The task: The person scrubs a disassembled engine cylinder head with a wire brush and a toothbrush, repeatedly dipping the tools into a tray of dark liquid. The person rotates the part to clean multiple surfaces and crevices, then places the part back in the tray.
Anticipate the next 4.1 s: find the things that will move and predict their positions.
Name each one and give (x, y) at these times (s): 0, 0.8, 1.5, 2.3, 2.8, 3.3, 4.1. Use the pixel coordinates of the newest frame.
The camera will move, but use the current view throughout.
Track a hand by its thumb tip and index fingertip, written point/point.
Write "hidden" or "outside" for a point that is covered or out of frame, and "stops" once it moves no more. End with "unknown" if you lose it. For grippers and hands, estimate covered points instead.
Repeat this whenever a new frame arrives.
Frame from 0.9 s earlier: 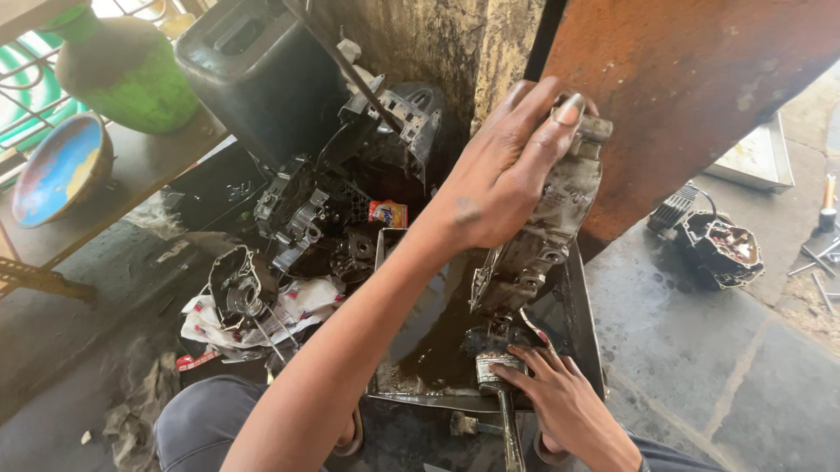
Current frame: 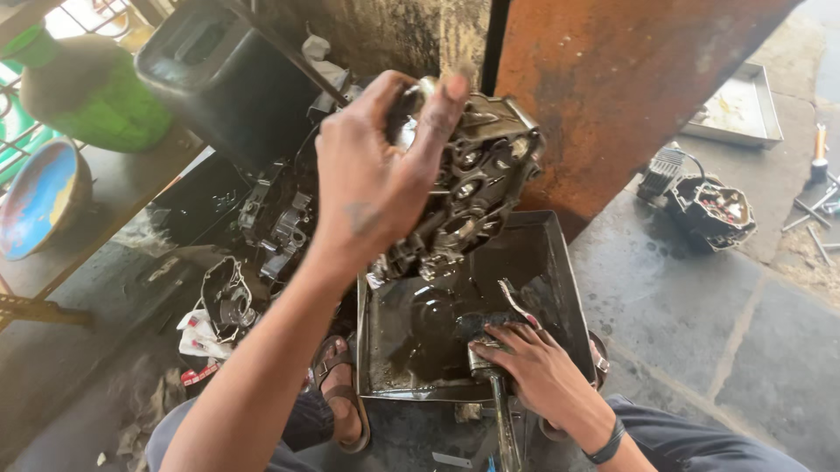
metal engine casing: (453, 184) (464, 227) (436, 271) (303, 216) (279, 261) (331, 252) (344, 249)
wide cleaning brush with worn handle: (495, 380) (495, 380) (495, 380) (491, 366) (544, 324) (557, 272) (525, 236)
left hand: (446, 86)/(431, 120) (411, 101)/(433, 147) (385, 144)/(411, 181) (174, 153)/(198, 164) (177, 161)/(220, 171) (264, 152)/(292, 196) (300, 164)/(321, 203)
right hand: (520, 371)/(471, 342) (530, 365)/(509, 332) (534, 364)/(517, 338) (510, 365)/(481, 322) (518, 329)/(513, 305) (494, 277)/(507, 260) (474, 258)/(489, 240)

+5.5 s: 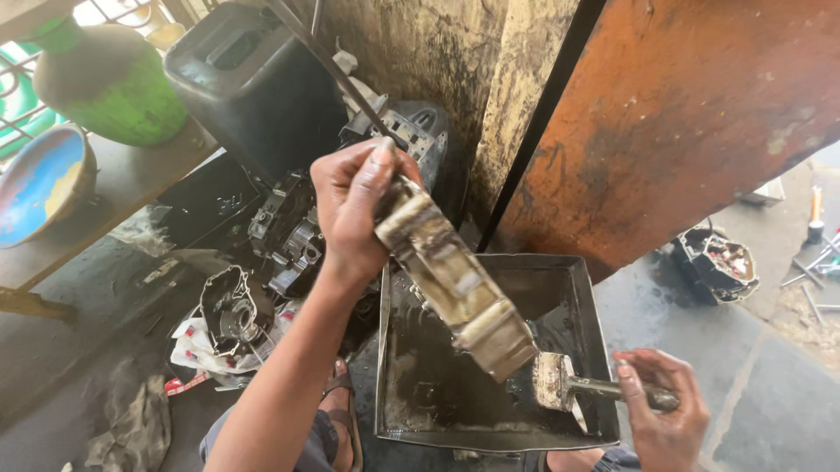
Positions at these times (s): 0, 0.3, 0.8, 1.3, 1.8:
metal engine casing: (453, 278) (488, 266) (551, 256) (560, 261) (457, 394)
left hand: (385, 153)/(410, 185) (406, 149)/(420, 179) (536, 248)/(512, 178) (545, 312)/(511, 215) outside
right hand: (623, 369)/(639, 353) (630, 364)/(646, 351) (580, 335)/(612, 296) (578, 312)/(580, 289) (497, 314)/(463, 272)

